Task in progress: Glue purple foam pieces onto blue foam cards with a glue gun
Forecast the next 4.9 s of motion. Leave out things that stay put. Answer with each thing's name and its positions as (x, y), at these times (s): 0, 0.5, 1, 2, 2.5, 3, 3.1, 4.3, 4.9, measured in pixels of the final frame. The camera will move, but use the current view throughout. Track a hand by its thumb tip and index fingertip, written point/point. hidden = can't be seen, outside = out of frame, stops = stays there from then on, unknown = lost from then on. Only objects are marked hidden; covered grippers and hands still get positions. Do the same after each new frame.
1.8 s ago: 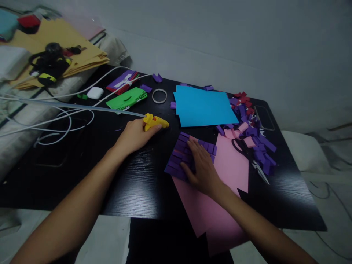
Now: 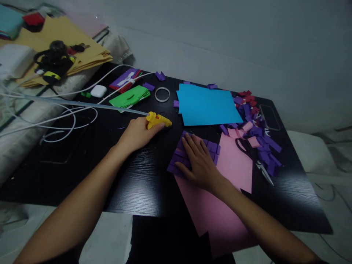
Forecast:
yellow glue gun: (157, 120) (157, 120) (156, 119) (153, 116) (141, 148) (147, 156) (148, 157) (153, 160) (143, 138)
right hand: (176, 163)/(181, 136) (176, 163)/(184, 135) (174, 163)/(183, 136) (174, 171)/(176, 168) (177, 168)/(177, 168) (175, 167)/(178, 167) (175, 167)/(178, 168) (174, 169)/(176, 167) (175, 175)/(170, 166)

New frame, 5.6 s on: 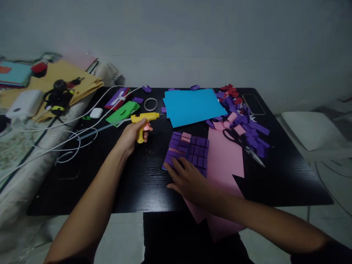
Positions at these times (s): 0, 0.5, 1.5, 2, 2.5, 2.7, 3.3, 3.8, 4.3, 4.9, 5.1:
yellow glue gun: (143, 121) (145, 125) (135, 124) (128, 120) (137, 123) (134, 126) stops
left hand: (148, 117)/(150, 127) (150, 121)/(152, 133) (139, 126)/(134, 137) (130, 122)/(129, 134) (141, 126)/(134, 131) (173, 135)/(162, 134) (177, 135)/(166, 134) (178, 134)/(170, 127) (181, 138)/(181, 136) (182, 140)/(183, 137) (181, 141)/(183, 134)
right hand: (166, 186)/(164, 165) (167, 186)/(164, 166) (199, 148)/(199, 135) (197, 148)/(196, 137) (199, 138)/(197, 132) (198, 142)/(195, 133) (198, 140)/(194, 136) (195, 140)/(197, 128) (187, 149)/(189, 136) (188, 150)/(185, 139) (188, 151)/(185, 138)

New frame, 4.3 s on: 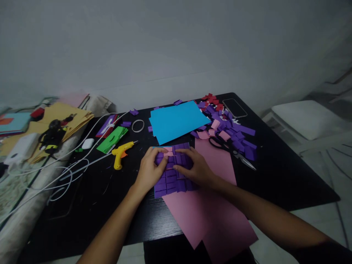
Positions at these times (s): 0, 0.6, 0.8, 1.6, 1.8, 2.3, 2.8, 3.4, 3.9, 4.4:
blue folding card with purple foam pieces: (174, 170) (174, 171) (174, 171) (169, 171) (164, 170) (164, 167) (166, 167) (171, 171) stops
left hand: (167, 155)/(168, 153) (168, 157)/(170, 153) (169, 158)/(170, 150) (167, 154)/(171, 152) (171, 153)/(174, 154) (163, 167)/(163, 138) (156, 168)/(163, 147) (159, 170)/(166, 156) (171, 182)/(174, 162) (187, 192)/(182, 168)
right hand: (175, 165)/(175, 152) (177, 166)/(172, 155) (176, 167)/(171, 154) (179, 163)/(175, 154) (175, 169)/(170, 167) (172, 176)/(165, 167) (170, 177)/(165, 167) (177, 165)/(173, 164) (188, 158)/(182, 160) (186, 162)/(180, 162)

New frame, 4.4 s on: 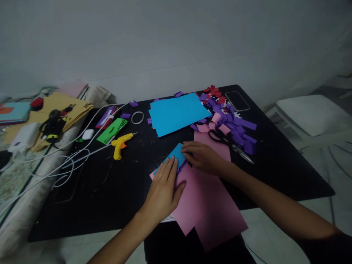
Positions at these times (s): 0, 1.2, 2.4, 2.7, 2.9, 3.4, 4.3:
blue folding card with purple foam pieces: (171, 163) (172, 165) (160, 151) (163, 148) (171, 146) (175, 152) (173, 155)
left hand: (184, 183)/(180, 160) (178, 162)/(172, 154) (169, 156)/(164, 150) (159, 147)/(153, 143) (159, 147)/(152, 135) (162, 145)/(162, 146) (166, 147)/(168, 146)
right hand: (184, 154)/(178, 154) (184, 151)/(179, 141) (162, 163)/(165, 139) (175, 154)/(173, 144) (181, 143)/(179, 136) (183, 141)/(181, 139) (183, 137)/(181, 143)

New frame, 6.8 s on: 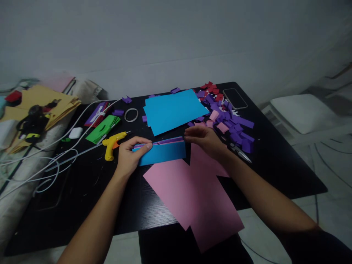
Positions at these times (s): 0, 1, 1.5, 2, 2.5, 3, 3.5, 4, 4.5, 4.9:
blue folding card with purple foam pieces: (159, 152) (157, 147) (157, 147) (157, 145) (157, 147) (157, 145) (153, 142) (155, 144) (155, 144) (157, 146)
left hand: (151, 144)/(150, 143) (142, 139)/(140, 140) (144, 139)/(142, 139) (144, 139)/(141, 138) (145, 139)/(142, 139) (144, 138)/(141, 139) (139, 136)/(136, 136) (142, 136)/(139, 137) (142, 136)/(139, 137) (145, 138)/(143, 138)
right hand: (185, 139)/(186, 132) (183, 143)/(181, 149) (195, 130)/(195, 133) (187, 139)/(188, 143) (184, 150)/(186, 153) (195, 133)/(197, 138) (187, 143)/(190, 147) (182, 144)/(182, 141) (182, 139)/(184, 140) (183, 139)/(182, 136)

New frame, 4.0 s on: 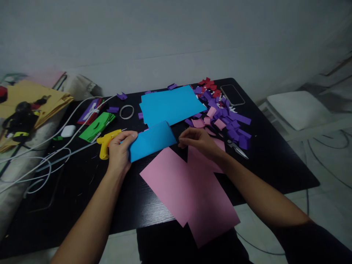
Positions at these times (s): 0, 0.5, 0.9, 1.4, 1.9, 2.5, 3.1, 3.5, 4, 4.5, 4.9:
blue folding card with purple foam pieces: (152, 142) (151, 141) (153, 143) (164, 151) (168, 157) (164, 152) (158, 145) (159, 147) (159, 146) (158, 145) (157, 144)
left hand: (137, 134)/(135, 135) (137, 134)/(135, 135) (141, 135)/(139, 136) (155, 144)/(154, 143) (164, 156)/(163, 150) (162, 150)/(161, 153) (157, 143)/(155, 146) (159, 144)/(156, 148) (158, 143)/(156, 147) (158, 143)/(155, 147) (156, 141)/(153, 146)
right hand: (178, 141)/(179, 139) (179, 136)/(181, 138) (180, 136)/(178, 133) (176, 139)/(177, 139) (174, 142)/(175, 141) (176, 142)/(174, 136) (178, 140)/(179, 134) (176, 143)/(176, 138) (177, 139)/(174, 142) (196, 124)/(196, 129) (190, 138)/(192, 140)

